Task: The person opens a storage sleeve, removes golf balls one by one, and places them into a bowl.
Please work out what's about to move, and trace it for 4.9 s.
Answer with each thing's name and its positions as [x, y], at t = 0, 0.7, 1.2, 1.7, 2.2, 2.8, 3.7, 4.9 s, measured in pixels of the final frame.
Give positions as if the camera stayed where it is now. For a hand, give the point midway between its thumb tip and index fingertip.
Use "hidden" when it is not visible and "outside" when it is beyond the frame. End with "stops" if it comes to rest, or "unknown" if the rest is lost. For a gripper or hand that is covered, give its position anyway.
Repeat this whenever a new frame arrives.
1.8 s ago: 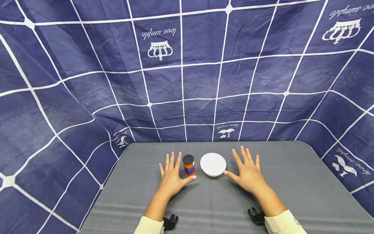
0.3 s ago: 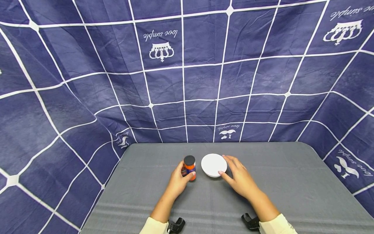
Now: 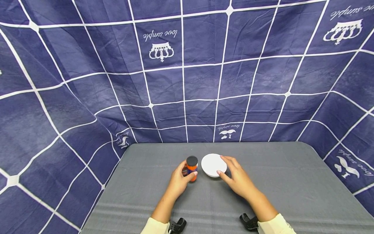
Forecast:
clear plastic storage sleeve: [192, 171] [196, 172] [199, 174] [199, 175] [199, 178] stops
black sleeve cap: [192, 161] [203, 164] [208, 168] [210, 171] [210, 174] stops
orange golf ball: [192, 167] [200, 169] [203, 171] [204, 174] [204, 176] stops
blue golf ball: [192, 172] [195, 173] [197, 175] [197, 177] [197, 179] stops
left hand: [192, 169] [200, 172] [203, 175] [204, 178] [204, 180] stops
right hand: [219, 166] [212, 168] [208, 169] [206, 174] [206, 177] stops

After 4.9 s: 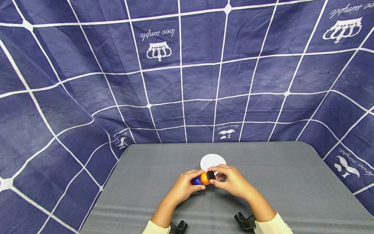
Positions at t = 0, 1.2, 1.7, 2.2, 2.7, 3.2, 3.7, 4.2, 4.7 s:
clear plastic storage sleeve: [199, 179] [194, 172] [190, 169] [189, 169] [187, 170] [187, 170] [187, 170] [187, 169] [190, 168]
black sleeve cap: [211, 175] [218, 164] [227, 161] [232, 166] [234, 171] [234, 173] stops
orange golf ball: [205, 178] [199, 169] [192, 164] [189, 164] [186, 164] [186, 165] [186, 164] [188, 164] [195, 164]
blue golf ball: [197, 181] [193, 174] [189, 171] stops
left hand: [204, 182] [198, 173] [191, 168] [188, 167] [186, 168] [186, 170] [186, 170] [188, 169] [193, 170]
right hand: [207, 178] [216, 166] [225, 163] [230, 167] [232, 173] [232, 174] [233, 169] [230, 162] [223, 162]

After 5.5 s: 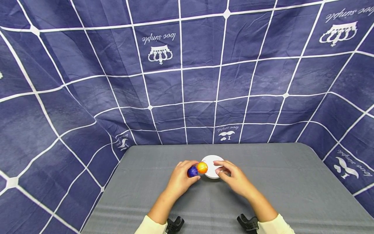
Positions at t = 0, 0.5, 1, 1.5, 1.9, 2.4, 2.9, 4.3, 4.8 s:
orange golf ball: [202, 168] [204, 170] [204, 171] [210, 173] [210, 173] [210, 172] [211, 170] stops
left hand: [197, 173] [199, 174] [199, 173] [198, 173] [198, 173] [197, 174] [198, 174] [190, 169] [189, 170]

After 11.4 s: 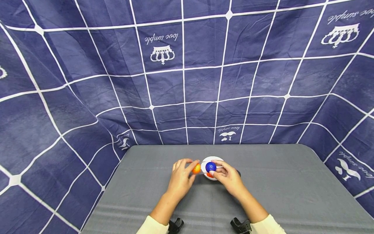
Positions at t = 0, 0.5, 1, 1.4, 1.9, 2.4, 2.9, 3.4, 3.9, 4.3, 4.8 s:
orange golf ball: [196, 168] [191, 171] [186, 173] [185, 173] [184, 173] [185, 173] [184, 174] [184, 174] [184, 173] hidden hidden

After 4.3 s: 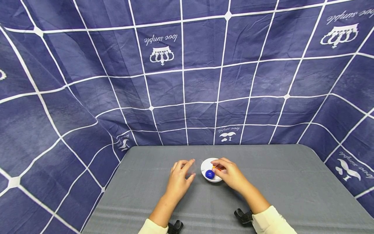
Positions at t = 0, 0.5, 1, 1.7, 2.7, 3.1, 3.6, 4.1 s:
orange golf ball: hidden hidden hidden [190, 166] [207, 171] [209, 169] [213, 167] [216, 167]

